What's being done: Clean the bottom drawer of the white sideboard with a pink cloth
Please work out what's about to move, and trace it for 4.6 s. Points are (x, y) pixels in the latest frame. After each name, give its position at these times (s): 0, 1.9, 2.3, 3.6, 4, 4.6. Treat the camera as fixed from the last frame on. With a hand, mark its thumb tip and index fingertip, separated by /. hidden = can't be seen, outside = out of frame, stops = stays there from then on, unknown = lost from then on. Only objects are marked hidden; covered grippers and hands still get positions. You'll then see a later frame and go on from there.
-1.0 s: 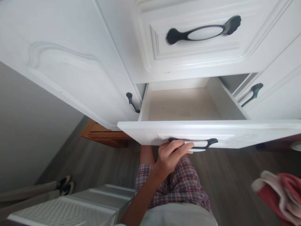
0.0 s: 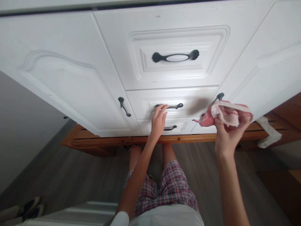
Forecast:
pink cloth with white trim: hidden (157, 99) (146, 120) hidden (212, 189) (170, 163)
left hand: (167, 114)/(169, 108) (137, 163)/(140, 160) (137, 164)/(140, 161) (164, 138)/(169, 129) (165, 143)/(168, 133) (164, 156)/(162, 158)

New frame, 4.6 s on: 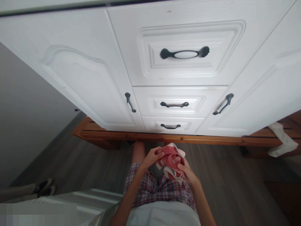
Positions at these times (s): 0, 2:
left hand: (165, 153)/(163, 155) (147, 164)/(147, 157)
right hand: (176, 163)/(174, 154) (188, 165)/(187, 156)

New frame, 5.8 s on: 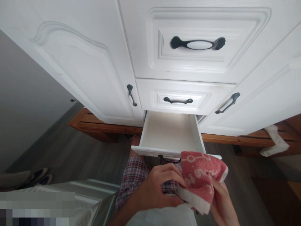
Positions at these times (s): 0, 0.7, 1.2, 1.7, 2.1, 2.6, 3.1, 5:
pink cloth with white trim: (201, 178) (192, 125) (156, 139) (152, 115) (153, 127) (154, 141) (166, 118) (169, 128)
left hand: (189, 202)/(188, 190) (170, 170)/(175, 168) (169, 165)/(172, 160) stops

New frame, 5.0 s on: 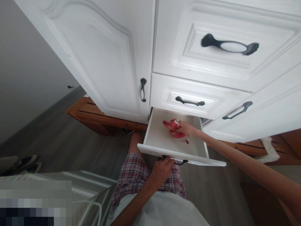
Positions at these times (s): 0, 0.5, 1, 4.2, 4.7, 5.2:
pink cloth with white trim: (174, 128) (149, 137) (155, 116) (161, 144) (206, 154) (203, 165)
white drawer with black handle: (176, 143) (177, 140) (175, 142) (176, 138) (174, 139) (177, 135)
left hand: (172, 164)/(174, 162) (172, 165)/(175, 163) (171, 164)/(173, 163) (173, 165)/(173, 163) (171, 164)/(173, 163) (173, 155)/(174, 156)
right hand: (175, 133)/(175, 132) (149, 143)/(147, 139) (154, 112)/(155, 111) (155, 150)/(150, 143) (206, 163)/(200, 153) unknown

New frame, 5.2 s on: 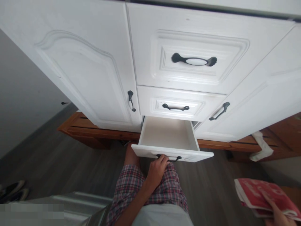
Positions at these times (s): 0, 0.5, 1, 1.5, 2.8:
pink cloth with white trim: (198, 169) (199, 178) (203, 150) (185, 125) (193, 129)
white drawer with black handle: (169, 141) (168, 134) (168, 127) stops
left hand: (168, 162)/(168, 162) (167, 142)/(168, 142) (167, 131)/(169, 131) (151, 152)/(155, 150) (146, 163)/(150, 165)

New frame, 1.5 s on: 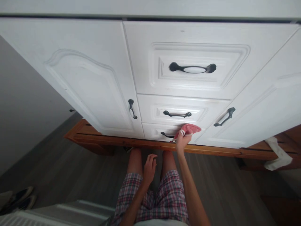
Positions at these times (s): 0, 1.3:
pink cloth with white trim: (188, 131) (197, 135)
left hand: (153, 160)/(158, 157) (149, 172)/(153, 173)
right hand: (181, 130)/(183, 128) (191, 138)/(194, 136)

